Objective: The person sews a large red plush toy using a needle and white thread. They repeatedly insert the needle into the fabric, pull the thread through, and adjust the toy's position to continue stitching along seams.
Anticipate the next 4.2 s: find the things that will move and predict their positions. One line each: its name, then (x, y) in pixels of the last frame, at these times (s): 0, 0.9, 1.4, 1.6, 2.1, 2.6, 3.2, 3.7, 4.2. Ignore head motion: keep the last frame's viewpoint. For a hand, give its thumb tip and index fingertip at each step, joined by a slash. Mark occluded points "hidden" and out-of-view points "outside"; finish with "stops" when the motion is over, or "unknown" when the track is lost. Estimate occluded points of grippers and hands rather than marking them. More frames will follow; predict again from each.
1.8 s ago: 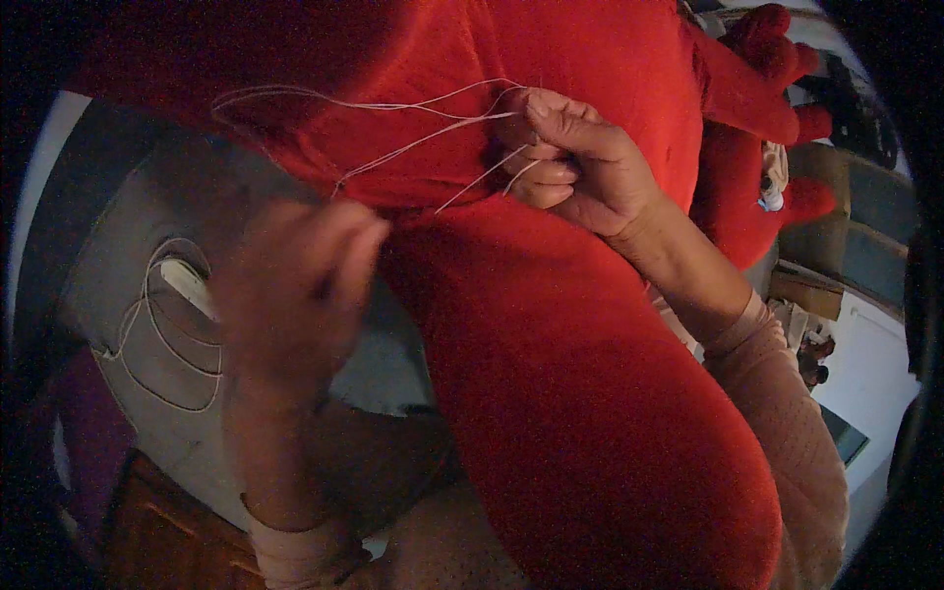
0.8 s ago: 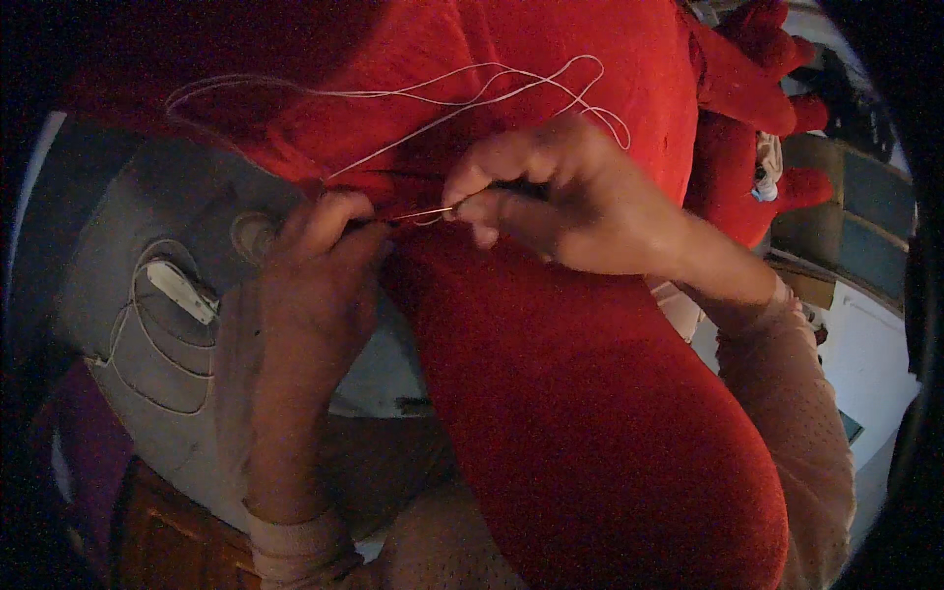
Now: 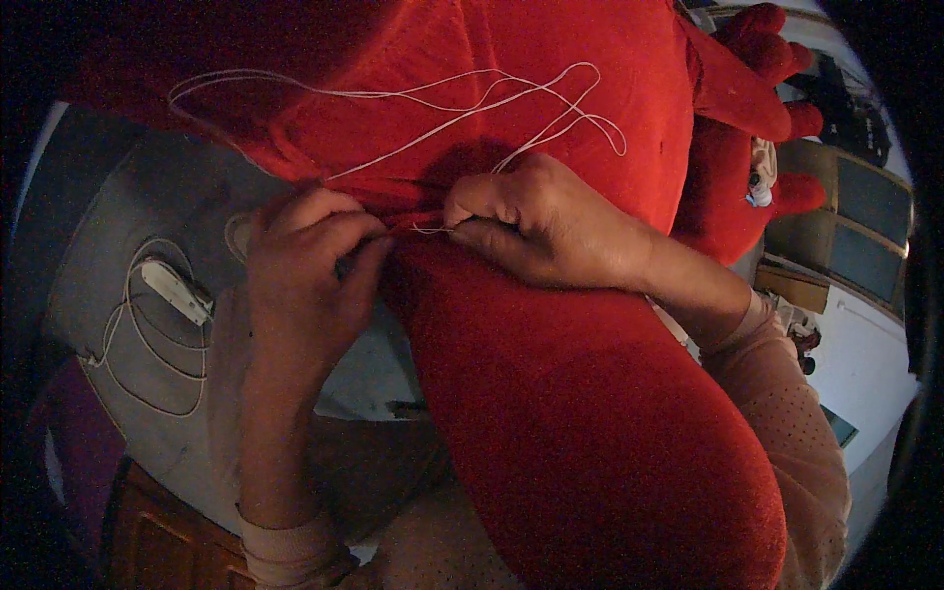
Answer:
large red plush toy: (501, 280) (486, 300) (492, 300) (490, 301) (488, 302) (487, 299) (486, 295) (490, 311) (486, 313)
sewing needle: (428, 230) (406, 231) (426, 236) (424, 236) (414, 233) (417, 241) (412, 235) stops
right hand: (465, 235)/(467, 227) (445, 245)/(429, 220) (451, 241)/(455, 228) (451, 241)/(456, 231) (434, 232)/(442, 223) (445, 241)/(453, 235) (438, 237)/(449, 227) (431, 246)/(435, 228) (442, 248)/(440, 227)

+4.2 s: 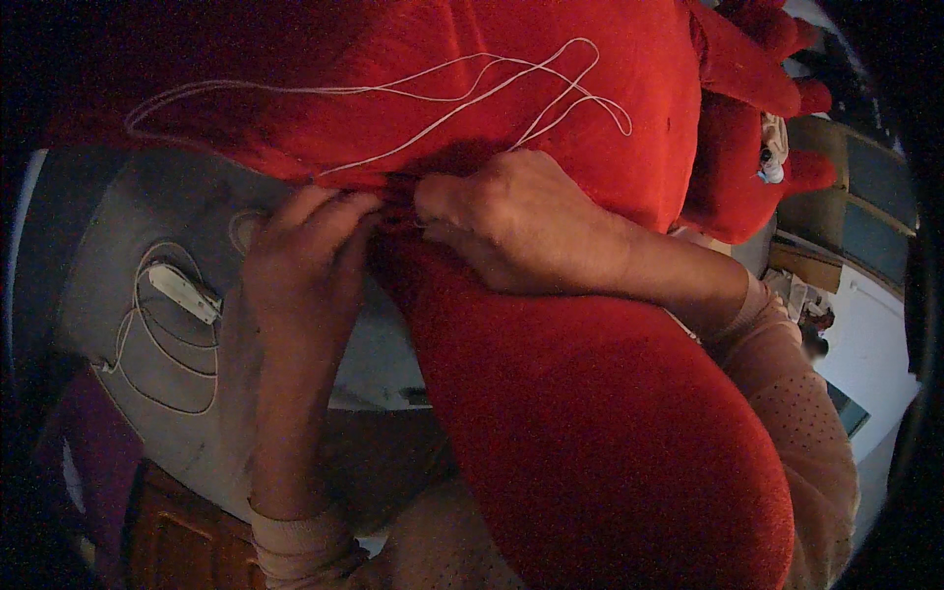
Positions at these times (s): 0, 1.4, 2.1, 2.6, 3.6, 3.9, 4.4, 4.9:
large red plush toy: (494, 302) (479, 310) (489, 304) (503, 308) (473, 305) (471, 306) (479, 304) (468, 302)
sewing needle: (419, 223) (415, 220) (417, 222) (415, 220) (399, 223) (402, 223) (421, 218) (409, 219)
left hand: (368, 222)/(363, 202) (348, 241)/(362, 216) (351, 256)/(362, 229) (353, 259)/(370, 231) (368, 236)/(354, 214) (370, 231)/(358, 221) (370, 234)/(361, 222) (362, 235)/(353, 223)
right hand: (445, 237)/(442, 215) (447, 234)/(446, 211) (461, 223)/(445, 202) (458, 228)/(439, 197) (430, 225)/(427, 210) (434, 226)/(432, 211) (449, 227)/(445, 202) (437, 226)/(429, 206)

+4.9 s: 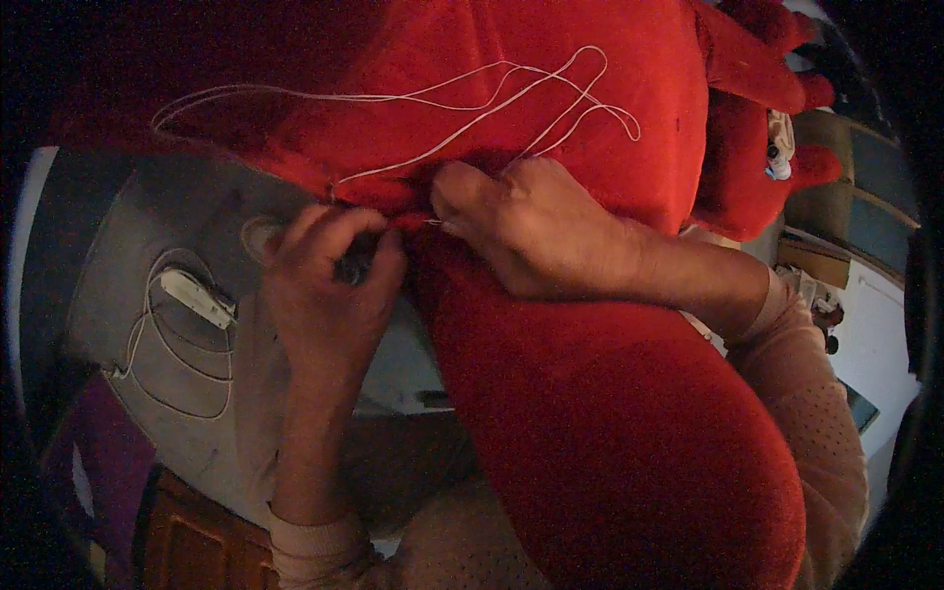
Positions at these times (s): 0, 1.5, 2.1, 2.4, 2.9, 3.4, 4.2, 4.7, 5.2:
large red plush toy: (501, 302) (531, 302) (507, 235) (526, 209) (515, 203) (518, 198) (512, 222) (505, 215) (503, 212)
sewing needle: (434, 221) (295, 226) (485, 53) outside (416, 142) (421, 131) (403, 173) (389, 171) (388, 176)
white thread: (487, 109) (488, 95) (414, 126) (470, 88) (415, 40) (412, 33) (410, 43) (400, 38) (395, 39)
left hand: (386, 238)/(377, 226) (209, 249)/(223, 237) (317, 217)/(305, 201) (378, 221)/(368, 201) (391, 189)/(389, 169) (383, 200)/(391, 168) (375, 227)/(370, 216) (372, 228)/(369, 213) (366, 227)/(363, 212)
right hand: (462, 228)/(454, 208) (352, 260)/(334, 241) unknown

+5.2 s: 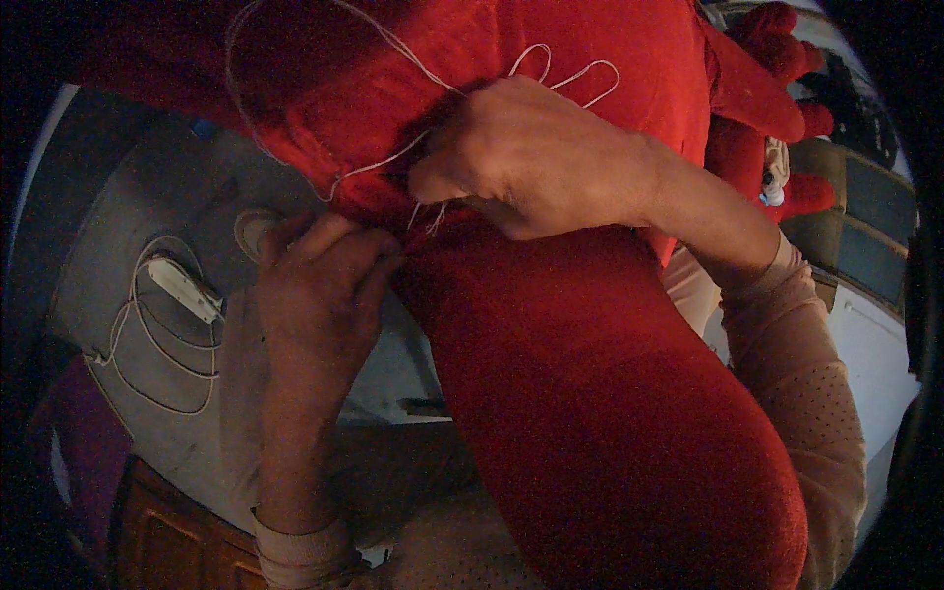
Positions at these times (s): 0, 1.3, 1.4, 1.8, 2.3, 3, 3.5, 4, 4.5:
sewing needle: (413, 215) (411, 217) (411, 221) (408, 236) (408, 216) (412, 214) (407, 205) stops
white thread: (431, 75) (414, 65) (412, 68) (400, 80) (393, 60) (395, 54) (385, 47) (392, 56) (395, 50)
left hand: (384, 258)/(382, 244) (386, 257)/(382, 240) (386, 257)/(382, 240) (376, 265)/(386, 256) (391, 257)/(388, 239) (397, 253)/(388, 239) (385, 246)/(379, 229) (405, 251)/(387, 210) (393, 242)/(383, 224)
right hand: (468, 192)/(461, 185) (448, 186)/(435, 181) (441, 194)/(431, 188) (445, 215)/(432, 206) (443, 186)/(439, 181) (450, 182)/(450, 173) (441, 174)/(438, 165) (456, 173)/(452, 165) (455, 172)/(453, 159)

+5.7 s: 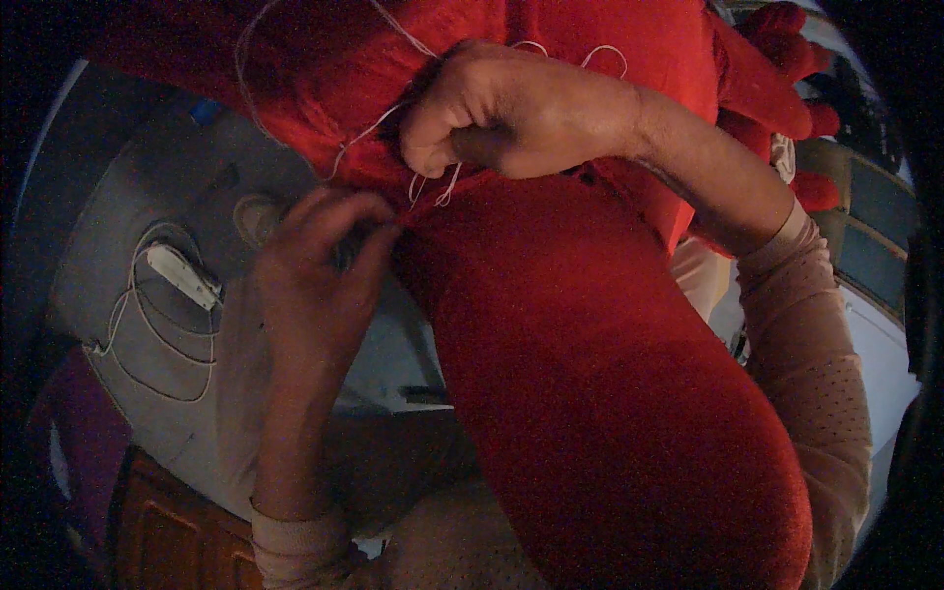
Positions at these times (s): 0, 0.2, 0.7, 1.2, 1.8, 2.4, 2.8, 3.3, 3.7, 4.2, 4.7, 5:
large red plush toy: (524, 229) (507, 231) (497, 234) (490, 233) (498, 242) (509, 241) (521, 242) (541, 237) (546, 228) stops
sewing needle: (419, 190) (407, 196) (396, 196) (389, 199) (392, 216) hidden hidden hidden hidden (440, 175) (447, 174) (449, 183)
white thread: (409, 35) (399, 44) (384, 48) (375, 54) (376, 64) (372, 64) (391, 64) (418, 56) (417, 53) (413, 40) (419, 39) (422, 42)
left hand: (392, 229)/(382, 212) (380, 223)/(375, 207) (358, 230)/(357, 219) (350, 236)/(343, 220) (354, 231)/(354, 216) (357, 222)/(362, 208) (371, 219)/(368, 202) (410, 242)/(406, 215) (395, 215)/(401, 182) (407, 215)/(406, 186) (416, 214)/(413, 193) (408, 225)/(406, 205)
right hand: (463, 152)/(454, 159) (450, 166)/(443, 166) (447, 160)/(439, 160) (441, 166)/(439, 157) (447, 179)/(443, 169) (428, 195)/(418, 186) (437, 199)/(432, 189) (461, 196)/(463, 180) (484, 167)/(484, 148) (480, 151)/(480, 140) (488, 149)/(495, 132) (491, 155)/(495, 140)

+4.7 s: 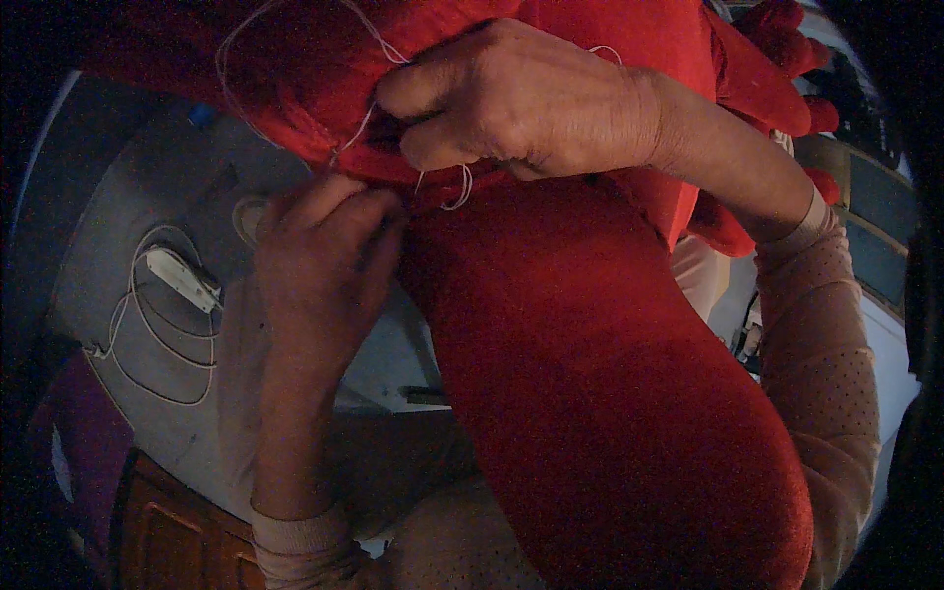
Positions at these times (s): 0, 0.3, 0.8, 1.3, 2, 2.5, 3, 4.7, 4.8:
large red plush toy: (524, 229) (529, 229) (532, 228) (534, 228) (528, 229) (529, 231) (525, 235) (593, 304) (593, 304)
sewing needle: (417, 184) (420, 193) (423, 184) (423, 194) (406, 180) (400, 194) hidden hidden hidden
white thread: (385, 47) (388, 50) (391, 49) (394, 52) (385, 51) (382, 57) (381, 59) (383, 73) (469, 130)
left hand: (393, 223)/(389, 202) (386, 234)/(383, 215) (390, 242)/(387, 221) (387, 239)/(385, 222) (383, 240)/(381, 223) (379, 241)/(378, 220) (373, 232)/(378, 217) (440, 173)/(475, 158) (431, 184)/(466, 199)
right hand: (460, 156)/(465, 139) (464, 163)/(465, 147) (483, 162)/(485, 142) (484, 168)/(482, 156) (471, 169)/(460, 157) (468, 178)/(457, 160) (447, 192)/(442, 177) (501, 198)/(462, 196) (745, 87)/(706, 79)

